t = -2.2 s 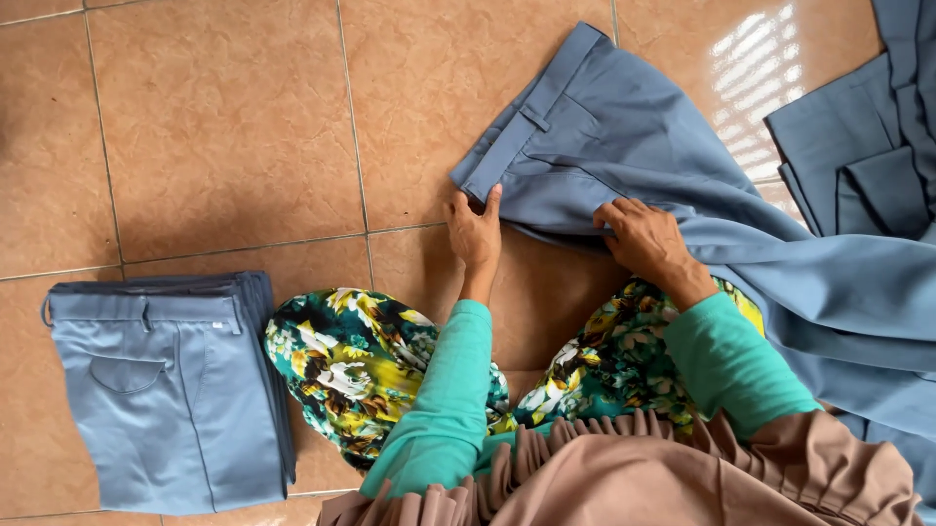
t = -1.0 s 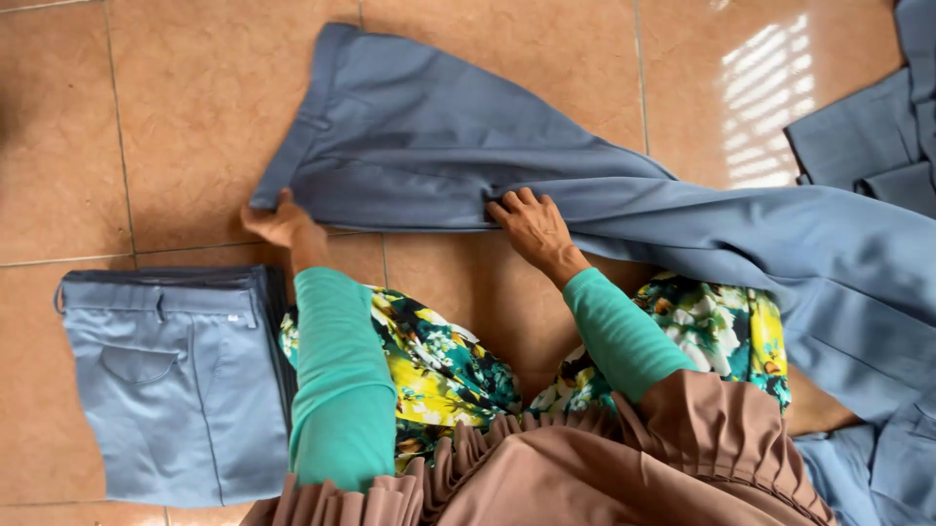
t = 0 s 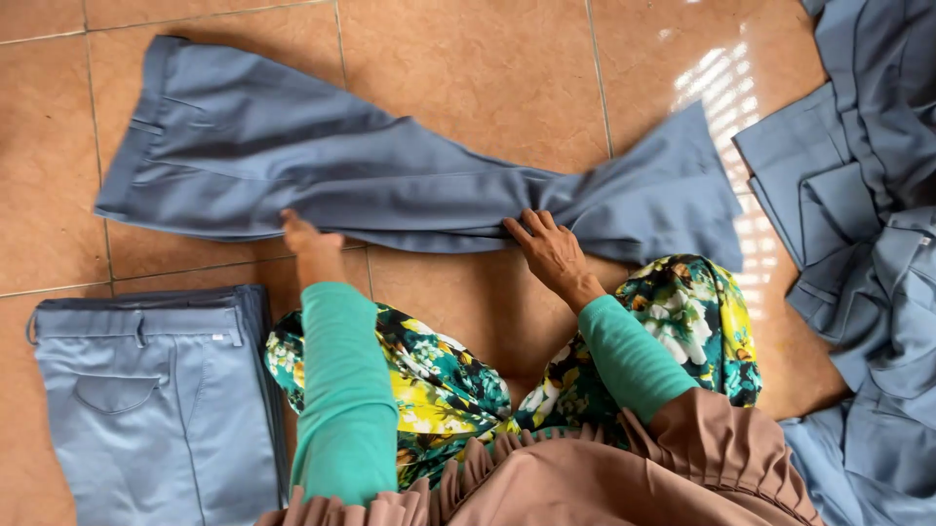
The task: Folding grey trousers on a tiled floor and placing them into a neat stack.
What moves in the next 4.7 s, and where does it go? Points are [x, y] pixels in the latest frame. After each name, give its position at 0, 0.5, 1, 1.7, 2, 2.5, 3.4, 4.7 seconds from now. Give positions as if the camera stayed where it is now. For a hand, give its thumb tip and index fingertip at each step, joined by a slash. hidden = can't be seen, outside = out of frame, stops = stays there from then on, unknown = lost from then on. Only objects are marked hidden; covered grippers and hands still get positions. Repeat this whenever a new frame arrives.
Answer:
grey-blue trousers: [417, 183] [379, 178] [375, 180] [358, 178] [371, 154] [359, 186] [373, 187] [367, 194]
left hand: [313, 206]/[329, 215] [352, 218]/[356, 237] [325, 224]/[335, 233] [282, 201]/[292, 212] [276, 159]/[288, 162] [221, 237]/[241, 250] [438, 266]/[434, 230] [440, 278]/[437, 276]
right hand: [528, 238]/[510, 226] [541, 222]/[522, 200] [539, 219]/[530, 210] [555, 283]/[559, 281] [647, 133]/[644, 121] [522, 266]/[519, 266] [487, 195]/[501, 202] [603, 217]/[640, 209]

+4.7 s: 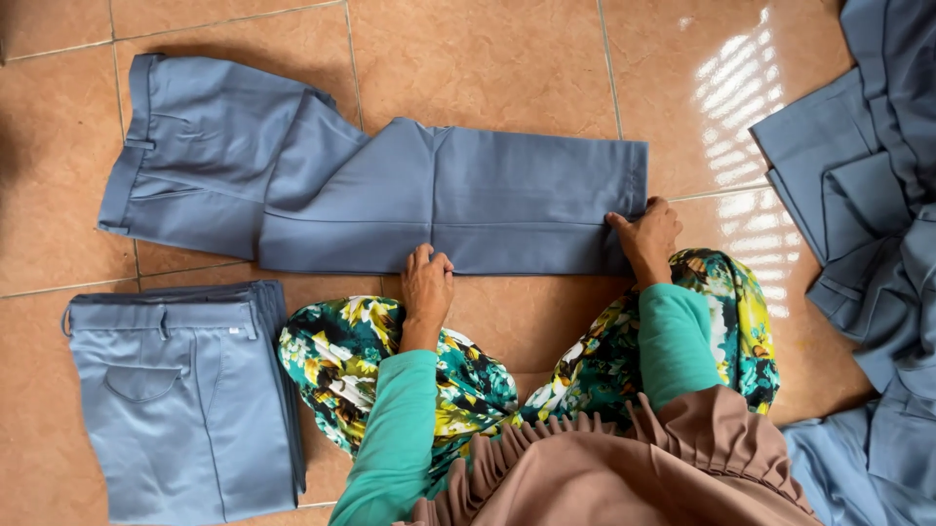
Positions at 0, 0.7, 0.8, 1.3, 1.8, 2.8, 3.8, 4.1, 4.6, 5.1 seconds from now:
grey-blue trousers: [377, 193] [467, 189] [485, 180] [422, 169] [415, 171] [486, 173] [533, 165] [538, 167] [534, 172] [505, 195]
left hand: [449, 276]/[446, 274] [547, 271]/[547, 266] [572, 276]/[571, 270] [605, 298]/[610, 282] [433, 202]/[407, 185] [481, 240]/[485, 207] [442, 213]/[433, 197] [436, 200]/[427, 203] [456, 210]/[436, 179] [476, 247]/[453, 224]
right hand: [612, 214]/[651, 205] [785, 178]/[789, 149] [819, 170]/[820, 134] [500, 116]/[510, 65] [612, 204]/[626, 189] [674, 182]/[677, 172] [545, 223]/[557, 189] [550, 229]/[560, 191] [552, 221]/[564, 187] [575, 180]/[592, 152]

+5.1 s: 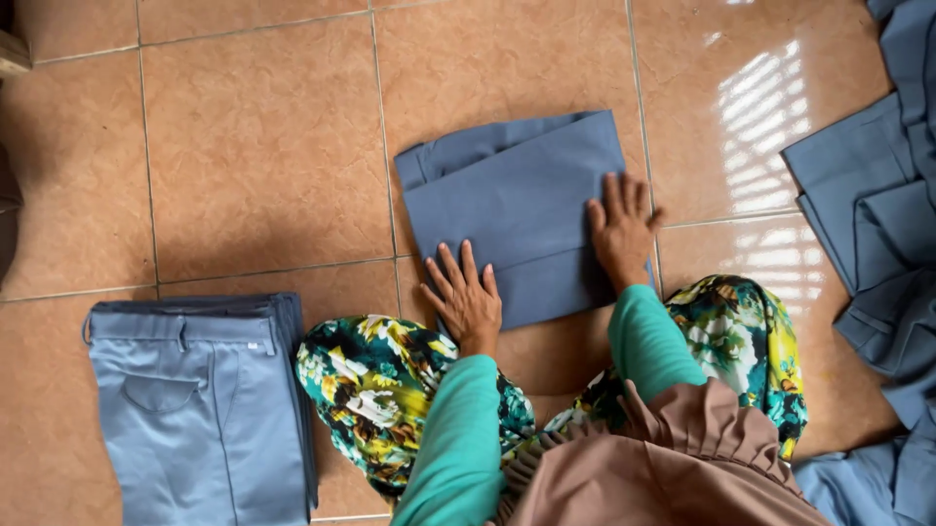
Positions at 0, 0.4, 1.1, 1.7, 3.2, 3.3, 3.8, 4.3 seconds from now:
grey-blue trousers: [519, 216] [521, 221] [525, 213] [521, 206] [520, 254] [484, 269] [526, 227] [523, 224]
left hand: [488, 268]/[466, 244] [484, 269]/[461, 243] [487, 267]/[467, 239] [486, 265]/[467, 238] [473, 281]/[451, 283] [438, 296]/[411, 295] [546, 257]/[551, 294] [532, 315]/[519, 311]
right hand: [591, 203]/[609, 176] [505, 221]/[503, 188] [537, 141]/[552, 134] [552, 143]/[558, 122] [564, 329]/[561, 271] [559, 330]/[536, 286] [566, 283]/[564, 293] [564, 266]/[565, 271]

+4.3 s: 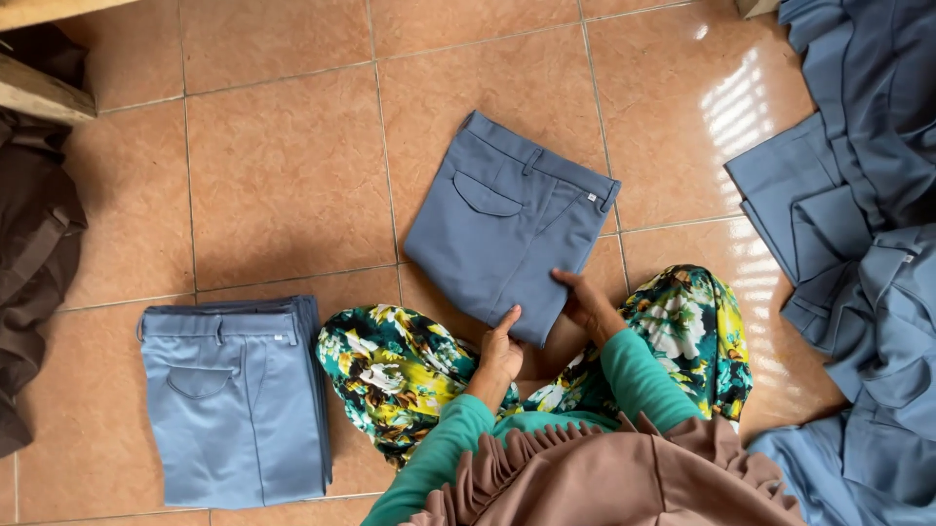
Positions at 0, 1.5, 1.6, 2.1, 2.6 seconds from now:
grey-blue trousers: [510, 225] [215, 421] [218, 416] [221, 414] [200, 422]
left hand: [521, 303]/[512, 302] [278, 494]/[255, 496] [283, 488]/[262, 491] [285, 483]/[253, 493] [246, 410]/[205, 412]
right hand: [548, 260]/[552, 268] [290, 341]/[305, 304] [288, 338]/[304, 301] [295, 347]/[309, 313] [275, 342]/[260, 308]

